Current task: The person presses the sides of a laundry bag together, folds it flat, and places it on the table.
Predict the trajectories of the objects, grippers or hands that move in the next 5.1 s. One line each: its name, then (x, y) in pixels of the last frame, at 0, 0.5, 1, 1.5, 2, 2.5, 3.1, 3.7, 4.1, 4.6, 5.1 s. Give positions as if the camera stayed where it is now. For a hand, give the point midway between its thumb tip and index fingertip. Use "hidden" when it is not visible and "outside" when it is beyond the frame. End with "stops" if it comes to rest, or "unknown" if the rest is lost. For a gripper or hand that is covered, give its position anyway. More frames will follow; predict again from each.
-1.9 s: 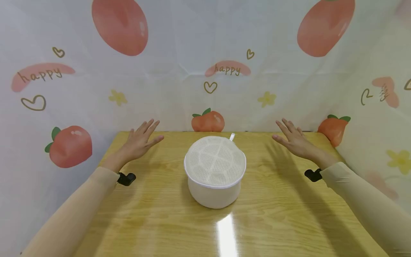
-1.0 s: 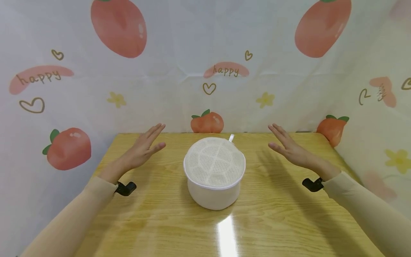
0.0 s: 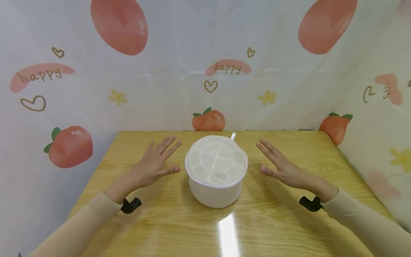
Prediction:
left hand: (178, 156) (183, 167) (184, 172) (189, 175) (187, 187) (194, 184) (197, 184) (196, 186) (193, 180) (194, 172) (199, 181)
right hand: (257, 157) (250, 169) (247, 174) (242, 176) (243, 186) (237, 182) (234, 179) (234, 182) (236, 180) (238, 175) (234, 176)

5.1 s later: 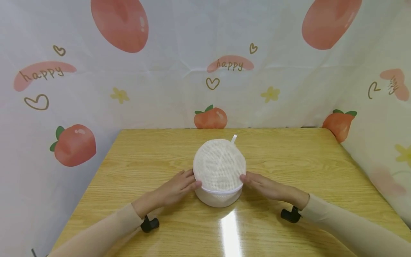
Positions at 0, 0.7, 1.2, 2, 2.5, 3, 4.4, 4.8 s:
left hand: (201, 179) (197, 172) (202, 176) (200, 171) (200, 168) (200, 171) (202, 164) (202, 164)
right hand: (236, 174) (240, 170) (235, 173) (237, 170) (239, 167) (239, 167) (231, 160) (230, 162)

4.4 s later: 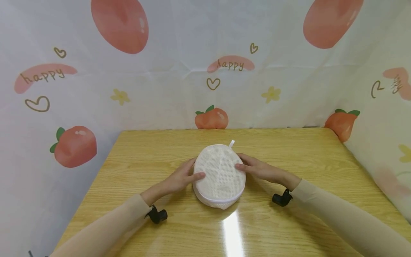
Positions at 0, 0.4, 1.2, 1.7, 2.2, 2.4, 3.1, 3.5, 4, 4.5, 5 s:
left hand: (202, 165) (202, 165) (202, 164) (204, 166) (203, 167) (203, 166) (210, 169) (213, 169) unknown
right hand: (232, 161) (231, 163) (234, 162) (229, 164) (230, 164) (231, 165) (225, 168) (222, 170) (222, 173) (222, 174) (221, 176)

